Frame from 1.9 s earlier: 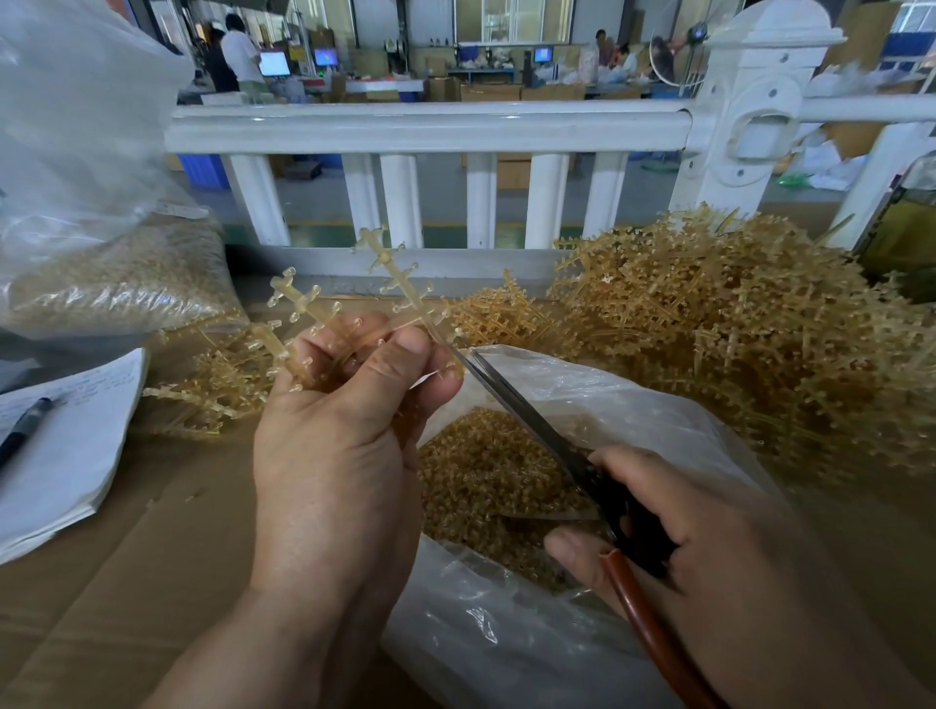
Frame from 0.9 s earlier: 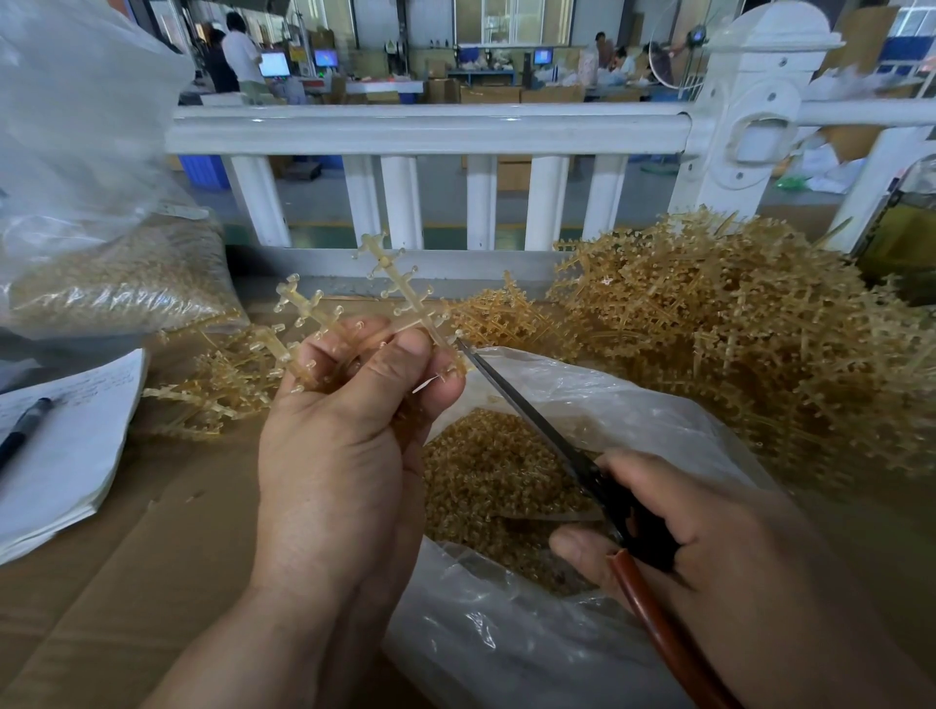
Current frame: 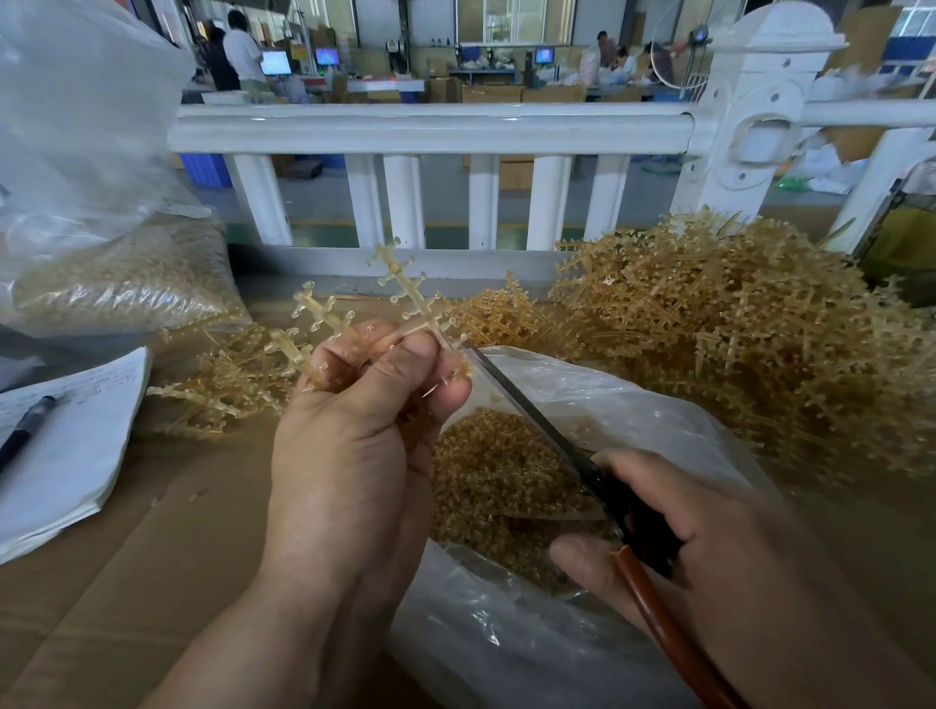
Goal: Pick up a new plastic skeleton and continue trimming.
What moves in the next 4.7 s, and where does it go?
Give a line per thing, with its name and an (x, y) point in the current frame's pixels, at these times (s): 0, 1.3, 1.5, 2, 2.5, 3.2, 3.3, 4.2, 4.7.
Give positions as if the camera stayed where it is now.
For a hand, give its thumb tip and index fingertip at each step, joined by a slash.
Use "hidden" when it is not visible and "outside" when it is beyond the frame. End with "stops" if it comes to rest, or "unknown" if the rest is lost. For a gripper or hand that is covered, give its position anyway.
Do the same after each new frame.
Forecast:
amber plastic skeleton: (380, 342) (402, 354) (402, 354) (402, 359) (408, 360) (406, 364) (406, 364) (428, 361) (415, 359)
red-handled scissors: (603, 485) (611, 482) (612, 483) (610, 486) (607, 479) (606, 482) (606, 482) (622, 472) (613, 475)
left hand: (436, 342)/(401, 330) (460, 351)/(430, 333) (462, 353)/(432, 333) (463, 354)/(436, 343) (468, 358)/(435, 352) (464, 356)/(438, 349) (465, 358)/(439, 348) (494, 368)/(468, 352) (477, 358)/(445, 344)
right hand: (565, 574)/(561, 475) (562, 554)/(574, 482) (565, 551)/(579, 481) (562, 559)/(576, 480) (562, 548)/(577, 463) (558, 552)/(575, 498) (556, 549)/(575, 506) (575, 544)/(566, 475) (558, 542)/(565, 465)

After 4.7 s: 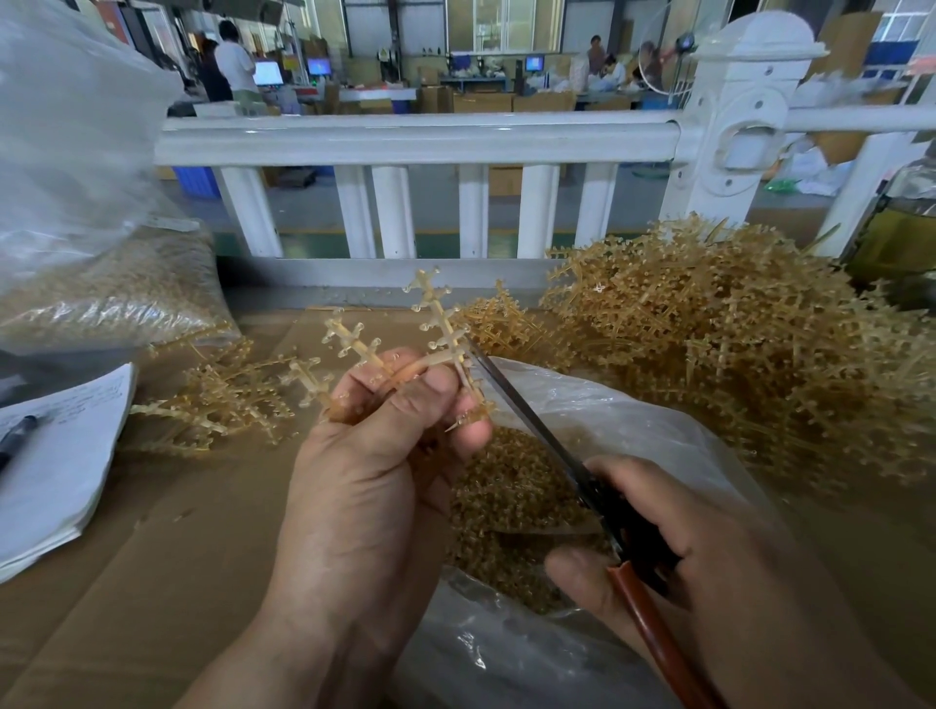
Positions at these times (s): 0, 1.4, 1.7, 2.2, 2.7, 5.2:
amber plastic skeleton: (396, 376) (414, 383) (413, 384) (416, 384) hidden hidden
left hand: (460, 374)/(427, 360) (488, 386)/(455, 372) (483, 390)/(460, 374) (494, 388)/(467, 376) unknown
right hand: (541, 567)/(550, 482) (558, 538)/(569, 494) (560, 538)/(566, 497) (537, 535)/(554, 479) unknown

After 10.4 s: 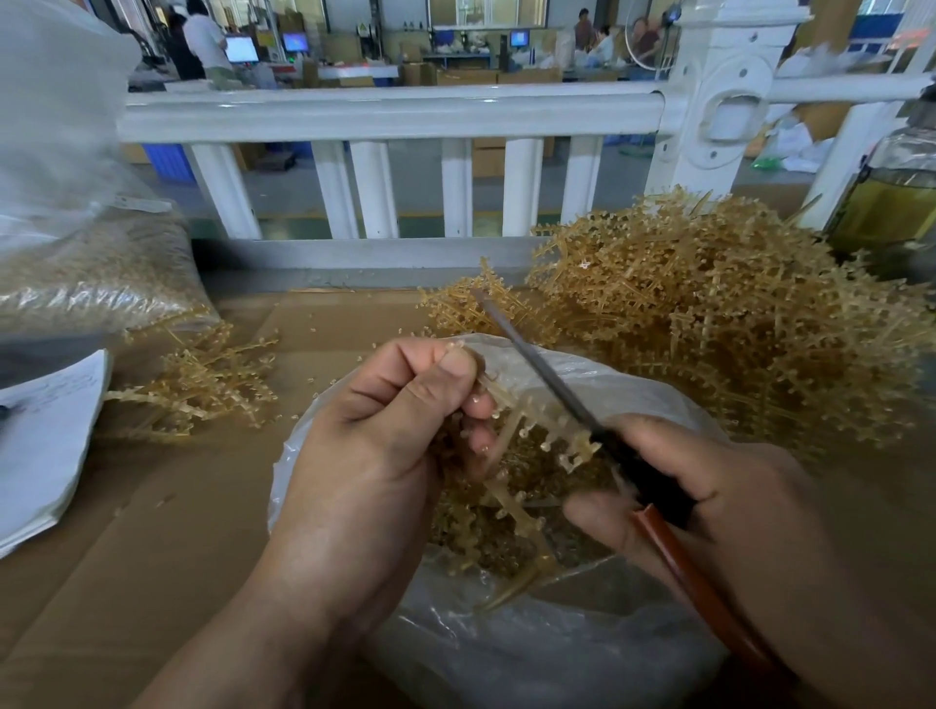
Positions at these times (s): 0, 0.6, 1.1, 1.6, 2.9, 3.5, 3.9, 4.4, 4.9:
amber plastic skeleton: (493, 456) (569, 473) hidden hidden hidden (420, 336) (442, 345) stops
red-handled scissors: (619, 453) (713, 360) hidden hidden hidden (604, 457) (607, 461) stops
left hand: (473, 365)/(474, 396) (544, 434)/(516, 363) unknown
right hand: (576, 504)/(575, 462) (631, 425)/(647, 370) unknown

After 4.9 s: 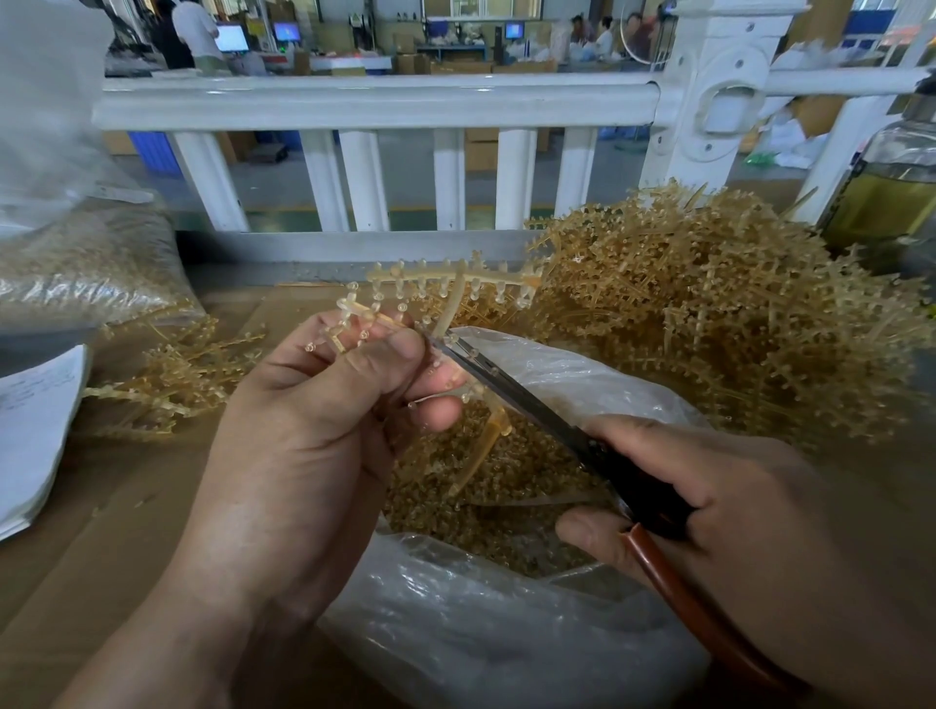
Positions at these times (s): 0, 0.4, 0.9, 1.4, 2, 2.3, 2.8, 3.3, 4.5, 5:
left hand: (437, 353)/(407, 346) (435, 340)/(402, 346) (416, 349)/(404, 347) (415, 347)/(404, 344) (417, 345)/(406, 345) (409, 346)/(403, 342) (405, 346)/(406, 353) (409, 350)/(400, 355) stops
right hand: (558, 540)/(541, 433) (560, 530)/(552, 453) (556, 520)/(574, 456) (562, 521)/(582, 474) (563, 529)/(588, 478) (559, 528)/(583, 471) (562, 517)/(573, 461) (557, 518)/(577, 460) (554, 511)/(564, 444) (556, 504)/(560, 441)

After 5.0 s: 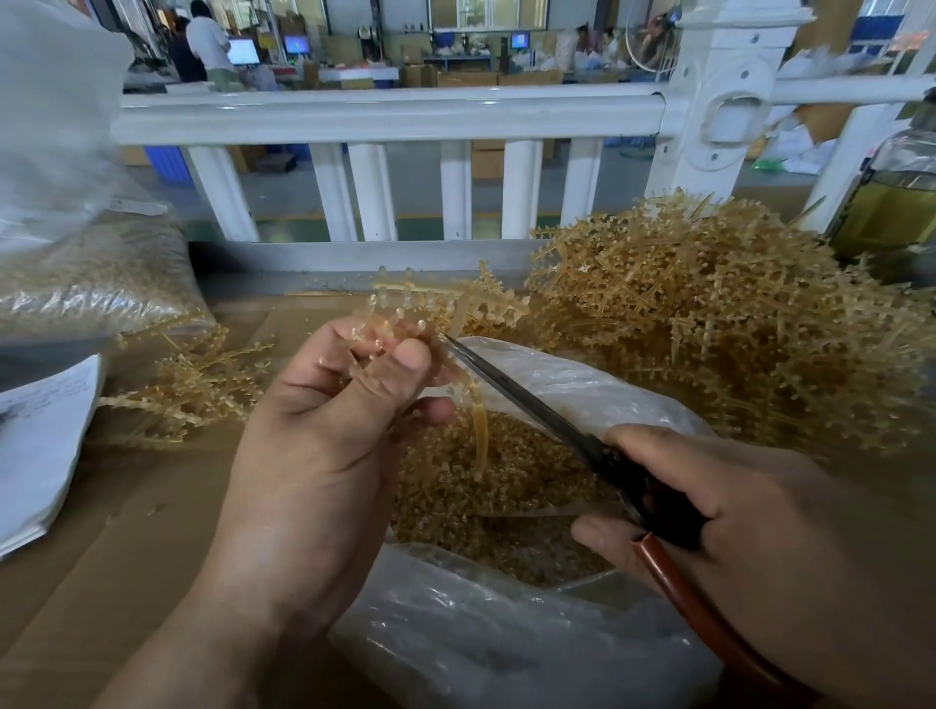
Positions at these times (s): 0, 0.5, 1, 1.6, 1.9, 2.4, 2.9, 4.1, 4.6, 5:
amber plastic skeleton: (442, 355) (444, 353) (435, 346) (446, 355) (446, 357) (451, 362) (452, 370) (460, 377) stops
left hand: (421, 357)/(420, 350) (416, 358)/(414, 346) (415, 360)/(399, 349) (428, 368)/(411, 355) (436, 370)/(421, 347) (433, 365)/(417, 354) (426, 355)/(423, 357) (448, 366)/(442, 366) (449, 365)/(437, 367) (461, 362)/(442, 358)
right hand: (564, 518)/(567, 453) (561, 527)/(576, 454) (557, 531)/(565, 453) (560, 531)/(567, 467) (566, 528)/(569, 465) (580, 520)/(604, 477) (576, 548)/(581, 487) (576, 537)/(618, 514) (574, 541)/(599, 506) (574, 536)/(604, 506)

